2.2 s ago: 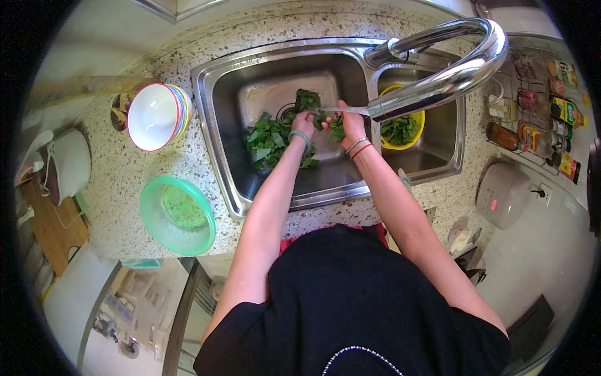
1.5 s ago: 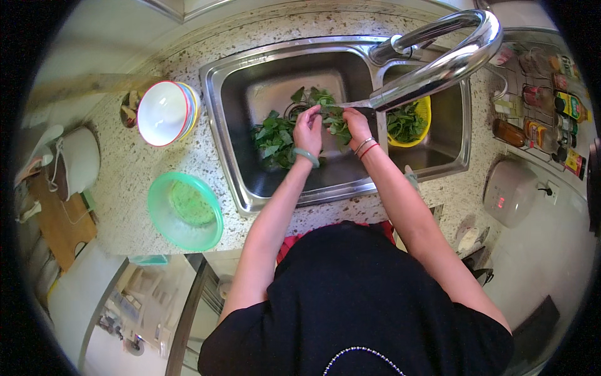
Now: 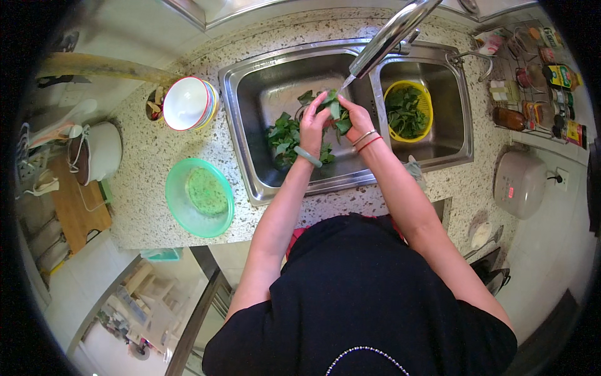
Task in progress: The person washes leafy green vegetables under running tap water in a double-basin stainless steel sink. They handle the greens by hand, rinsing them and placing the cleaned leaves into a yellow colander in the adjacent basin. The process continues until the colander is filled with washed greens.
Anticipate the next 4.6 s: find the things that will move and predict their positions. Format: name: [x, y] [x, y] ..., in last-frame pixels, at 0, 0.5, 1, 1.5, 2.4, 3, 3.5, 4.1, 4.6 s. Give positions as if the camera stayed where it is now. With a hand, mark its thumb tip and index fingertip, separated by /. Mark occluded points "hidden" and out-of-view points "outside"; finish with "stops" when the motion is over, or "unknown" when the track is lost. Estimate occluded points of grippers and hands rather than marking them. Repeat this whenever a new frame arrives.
bunch of leafy greens: [336, 113] [331, 111] [337, 110] [340, 113] [336, 114] [338, 111] [337, 113] [340, 108] [322, 103]
left hand: [330, 113]/[327, 97] [324, 92]/[318, 96] [324, 93]/[332, 96] [330, 102]/[330, 107] [325, 101]/[324, 104] [320, 101]/[321, 99] [329, 97]/[324, 92] [320, 98]/[316, 90] [297, 94]/[317, 91]
right hand: [341, 96]/[334, 99] [337, 94]/[331, 102] [341, 95]/[338, 100] [348, 97]/[344, 101] [342, 99]/[337, 101] [342, 104]/[339, 107] [337, 104]/[337, 106] [349, 99]/[349, 93] [331, 81]/[327, 83]

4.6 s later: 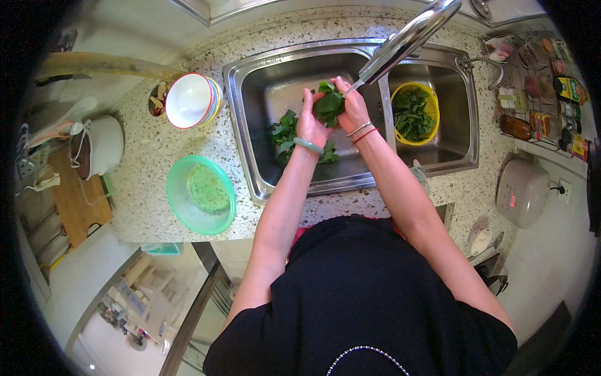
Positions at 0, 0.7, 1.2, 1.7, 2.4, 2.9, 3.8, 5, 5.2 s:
bunch of leafy greens: [329, 103] [387, 113] [413, 121] hidden hidden hidden hidden hidden hidden
bunch of leafy greens: hidden hidden hidden hidden [316, 102] [337, 102] stops
left hand: [304, 93]/[323, 91] [372, 106]/[378, 98] [404, 104]/[401, 105] [360, 100]/[369, 100] [325, 102]/[322, 102] [341, 116]/[339, 108] [332, 110]/[320, 99] [338, 105]/[330, 92] [334, 107]/[321, 90]
right hand: [339, 81]/[334, 83] [400, 104]/[393, 96] [439, 109]/[430, 111] [407, 96]/[397, 94] [339, 88]/[330, 90] [338, 97]/[339, 102] [347, 101]/[340, 100] [338, 96]/[333, 92] [333, 104]/[332, 94]

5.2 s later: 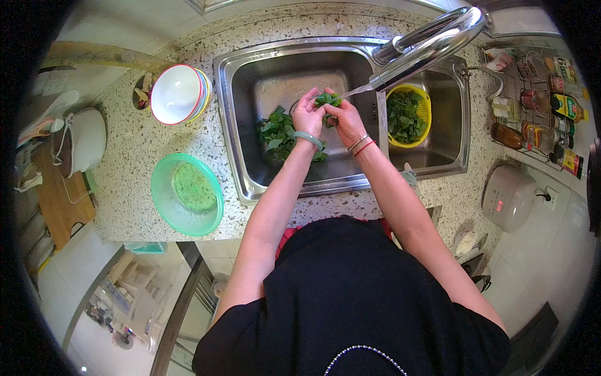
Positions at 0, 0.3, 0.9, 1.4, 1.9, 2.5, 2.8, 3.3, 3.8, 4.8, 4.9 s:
bunch of leafy greens: [329, 103] [329, 103] [341, 107] [324, 107] [332, 105] [337, 105] [334, 111] [335, 108] [335, 111] [329, 114] [326, 111]
left hand: [328, 106]/[315, 88] [323, 101]/[313, 87] [315, 117]/[311, 114] [330, 115]/[329, 107] [322, 97]/[325, 99] [337, 103]/[333, 95] [324, 95]/[321, 88] [334, 104]/[329, 97] [328, 97]/[327, 98] [318, 97]/[322, 98] [310, 93]/[314, 94]
right hand: [328, 103]/[326, 92] [327, 98]/[324, 91] [344, 91]/[333, 98] [335, 100]/[330, 103] [334, 98]/[333, 101] [337, 96]/[333, 100] [343, 96]/[338, 100] [342, 98]/[334, 102] [331, 107]/[336, 97] [331, 103]/[330, 101] [330, 99]/[328, 97]

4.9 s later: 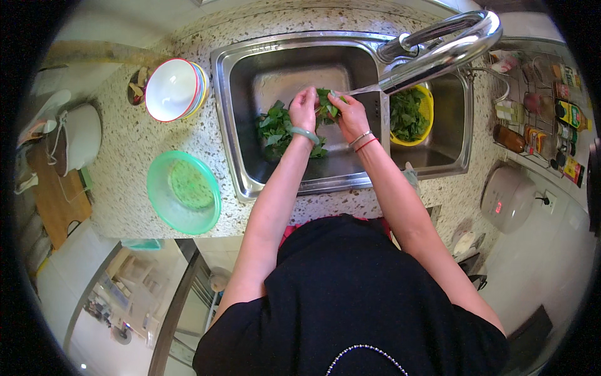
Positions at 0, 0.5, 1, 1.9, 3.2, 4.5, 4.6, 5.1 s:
bunch of leafy greens: [327, 107] [346, 110] [328, 115] [332, 112] [333, 109] [333, 114] stops
left hand: [311, 89]/[315, 89] [331, 121]/[327, 118] [329, 133]/[325, 121] [322, 96]/[324, 97] [332, 102]/[327, 98] [326, 94]/[327, 95] [326, 94]/[327, 96] [298, 81]/[297, 81]
right hand: [331, 95]/[329, 93] [348, 94]/[345, 99] [326, 104]/[329, 98] [344, 119]/[335, 104] [340, 103]/[342, 98] [333, 99]/[334, 100] [334, 99]/[335, 100] [338, 99]/[335, 98]

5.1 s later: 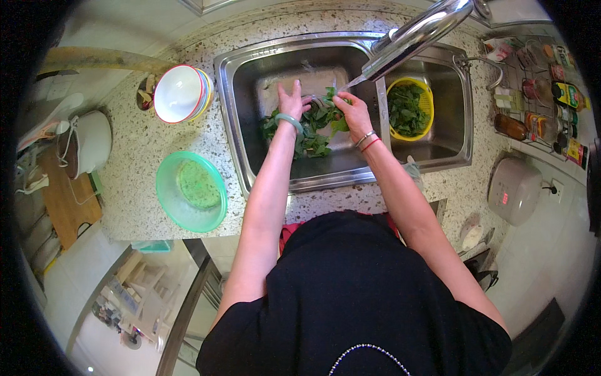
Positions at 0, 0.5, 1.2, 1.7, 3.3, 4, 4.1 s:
left hand: [297, 83]/[296, 83] [312, 83]/[312, 84] [331, 106]/[327, 97] [306, 99]/[308, 93] [316, 89]/[315, 90] [324, 89]/[327, 92] [322, 89]/[326, 92]
right hand: [335, 97]/[333, 97] [332, 93]/[330, 95] [331, 92]/[333, 95] [353, 76]/[349, 83] [330, 99]/[327, 97] stops

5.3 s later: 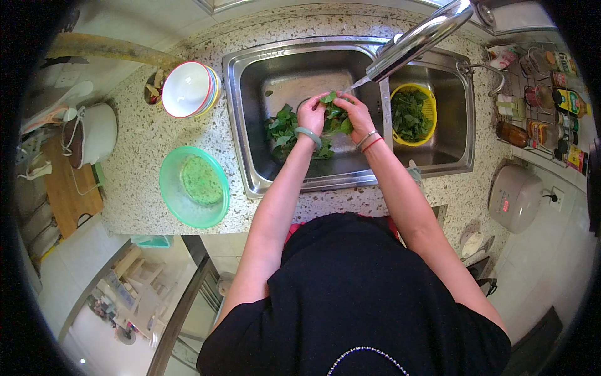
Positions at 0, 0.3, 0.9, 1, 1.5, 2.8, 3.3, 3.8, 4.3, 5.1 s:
left hand: [326, 99]/[326, 94] [330, 104]/[328, 98] [344, 107]/[339, 97] [336, 102]/[334, 95] [322, 95]/[326, 90] [324, 92]/[325, 94] [331, 93]/[330, 94] [323, 98]/[326, 100] [310, 91]/[320, 92] [332, 92]/[327, 82]
right hand: [337, 100]/[336, 95] [336, 96]/[335, 95] [342, 90]/[339, 91] [335, 88]/[334, 86] [344, 78]/[340, 80] [331, 97]/[335, 98] [335, 103]/[335, 100] [350, 88]/[341, 94] [343, 93]/[342, 97] [336, 88]/[335, 88]

